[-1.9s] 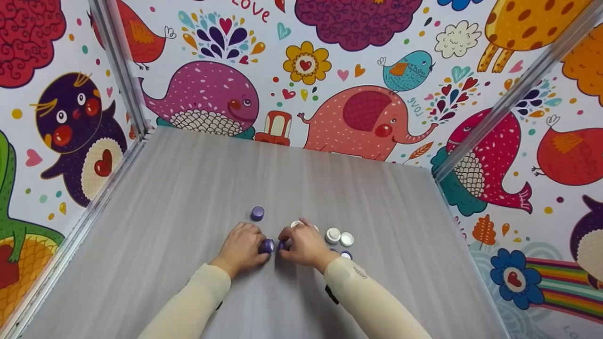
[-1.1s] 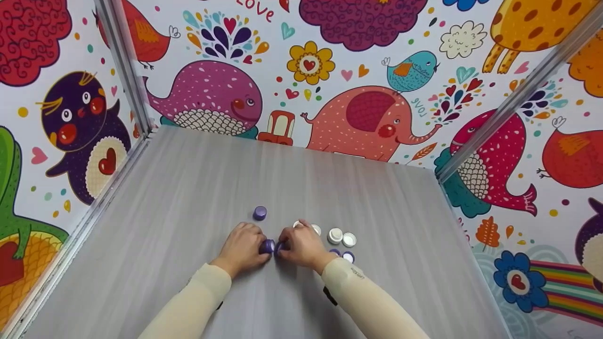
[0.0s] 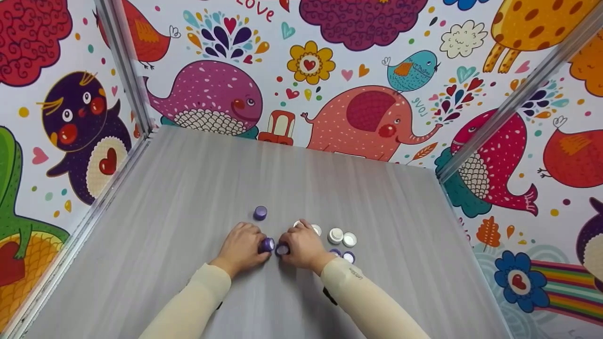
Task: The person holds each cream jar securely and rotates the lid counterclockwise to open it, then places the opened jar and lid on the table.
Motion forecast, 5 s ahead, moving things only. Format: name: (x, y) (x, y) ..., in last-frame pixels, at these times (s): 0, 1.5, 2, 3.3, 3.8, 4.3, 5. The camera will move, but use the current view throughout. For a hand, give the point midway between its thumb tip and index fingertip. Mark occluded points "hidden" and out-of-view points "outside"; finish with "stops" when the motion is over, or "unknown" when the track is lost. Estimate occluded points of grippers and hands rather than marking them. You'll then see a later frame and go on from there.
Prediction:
left hand: (266, 251) (267, 249) (266, 249) (256, 244) (253, 225) (258, 219) (259, 218)

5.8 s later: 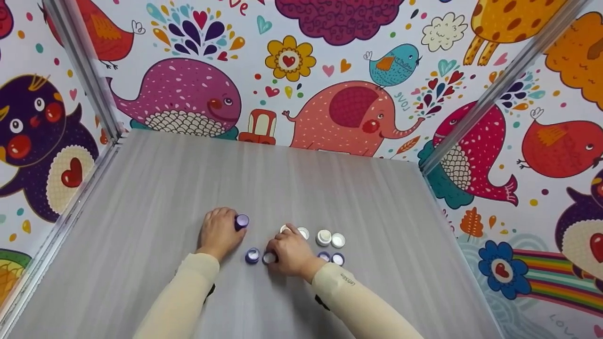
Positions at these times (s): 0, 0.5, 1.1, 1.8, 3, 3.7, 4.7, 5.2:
small purple cream jar: (240, 223) (238, 225) (239, 225) (254, 228) (260, 229) stops
purple jar lid: (242, 219) (241, 222) (242, 223) (259, 225) (265, 229) stops
left hand: (241, 227) (239, 229) (240, 230) (255, 233) (260, 235) stops
right hand: (271, 262) (270, 262) (269, 252) (260, 230) (266, 232) stops

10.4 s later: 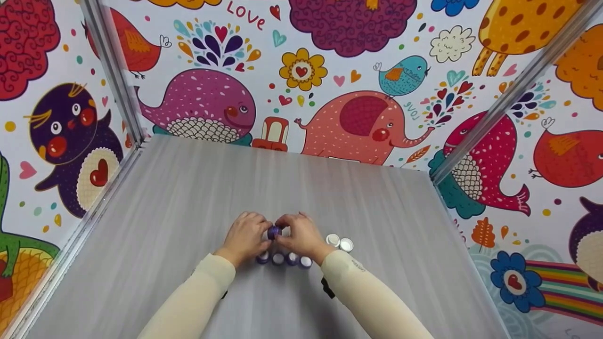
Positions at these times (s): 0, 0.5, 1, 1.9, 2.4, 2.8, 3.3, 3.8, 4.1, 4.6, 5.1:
small purple cream jar: (271, 232) (270, 232) (271, 232) (269, 233) (268, 232) (266, 231) (263, 231) stops
left hand: (270, 237) (270, 237) (269, 237) (268, 238) (265, 237) (264, 236) (261, 236) stops

